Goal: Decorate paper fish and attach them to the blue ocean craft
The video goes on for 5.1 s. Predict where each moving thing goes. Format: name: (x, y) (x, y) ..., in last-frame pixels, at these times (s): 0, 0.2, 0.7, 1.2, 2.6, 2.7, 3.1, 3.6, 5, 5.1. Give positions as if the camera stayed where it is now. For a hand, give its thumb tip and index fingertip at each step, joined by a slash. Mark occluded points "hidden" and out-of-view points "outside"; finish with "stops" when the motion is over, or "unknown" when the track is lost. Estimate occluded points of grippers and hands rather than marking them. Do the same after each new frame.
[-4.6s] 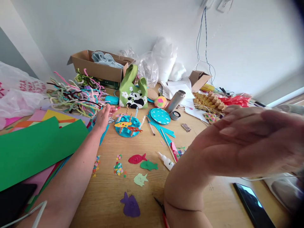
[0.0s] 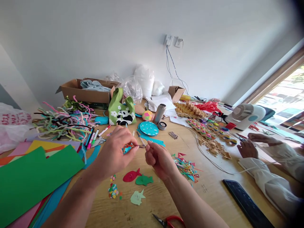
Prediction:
purple paper fish: (141, 146) (134, 140) (130, 137) (134, 129) (162, 168) (163, 165) (165, 163) (160, 150) (137, 135) (136, 134)
left hand: (136, 145)/(136, 148) (130, 134)/(128, 136) (128, 131)/(126, 132) (124, 126)/(121, 121) (118, 124)/(113, 117) (119, 124)/(113, 117) (118, 124)/(114, 117) (126, 126)/(123, 121) (133, 134)/(134, 135) (129, 133)/(134, 130)
right hand: (148, 141)/(148, 150) (153, 133)/(150, 143) (135, 137)/(137, 141) (137, 130)/(141, 134) (165, 170)/(168, 174) (165, 169)/(168, 173) (166, 166)/(170, 170) (162, 153)/(163, 157) (141, 136)/(140, 136) (140, 135)/(139, 136)

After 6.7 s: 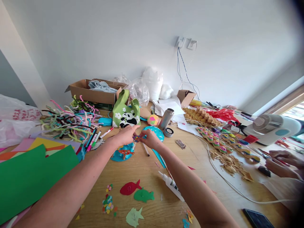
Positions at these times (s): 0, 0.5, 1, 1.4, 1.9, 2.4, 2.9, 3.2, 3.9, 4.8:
left hand: (134, 139)/(140, 127) (133, 139)/(139, 127) (133, 139)/(139, 127) (132, 139)/(139, 127) (132, 138)/(139, 128) (132, 138)/(138, 127) (132, 137)/(138, 127) (132, 137)/(138, 127) (131, 137)/(137, 128) (116, 127)/(112, 115)

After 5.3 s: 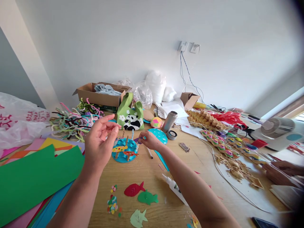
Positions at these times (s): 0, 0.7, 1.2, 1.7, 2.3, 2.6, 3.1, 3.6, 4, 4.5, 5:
left hand: (118, 127)/(114, 117) (119, 128)/(116, 118) (122, 129)/(120, 120) (136, 138)/(138, 138) stops

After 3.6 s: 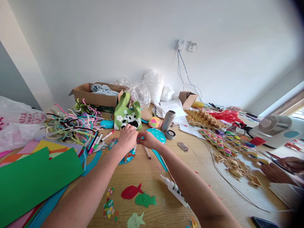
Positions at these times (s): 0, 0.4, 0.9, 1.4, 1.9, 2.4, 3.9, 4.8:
left hand: (134, 137)/(135, 137) (134, 137)/(135, 138) (134, 137)/(135, 137) (133, 138)/(135, 138) (132, 138)/(134, 139) (132, 138)/(134, 138) (134, 139)/(134, 138) (78, 127)/(91, 121)
right hand: (138, 141)/(136, 141) (137, 142)/(136, 141) (138, 142)/(135, 141) (138, 141)/(136, 141) (137, 142)/(136, 141) (138, 141)/(136, 140) (139, 133)/(142, 142) (176, 146)/(171, 141)

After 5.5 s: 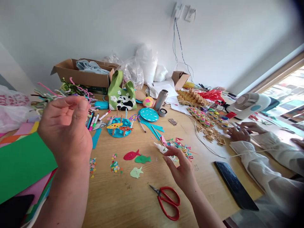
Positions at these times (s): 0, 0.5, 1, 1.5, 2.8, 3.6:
pale green paper fish: (136, 172) (136, 172) (135, 173) (135, 175) (136, 151) (125, 125)
left hand: (87, 103)/(80, 100) (67, 103)/(70, 104) (55, 103)/(57, 102) (59, 103)/(61, 103) (118, 117)/(119, 117) (123, 124)/(121, 126)
right hand: (165, 156)/(166, 148) (141, 175)/(140, 173) (141, 174)/(141, 175) (139, 178)/(142, 179) (140, 150)/(141, 154) (128, 123)/(130, 122)

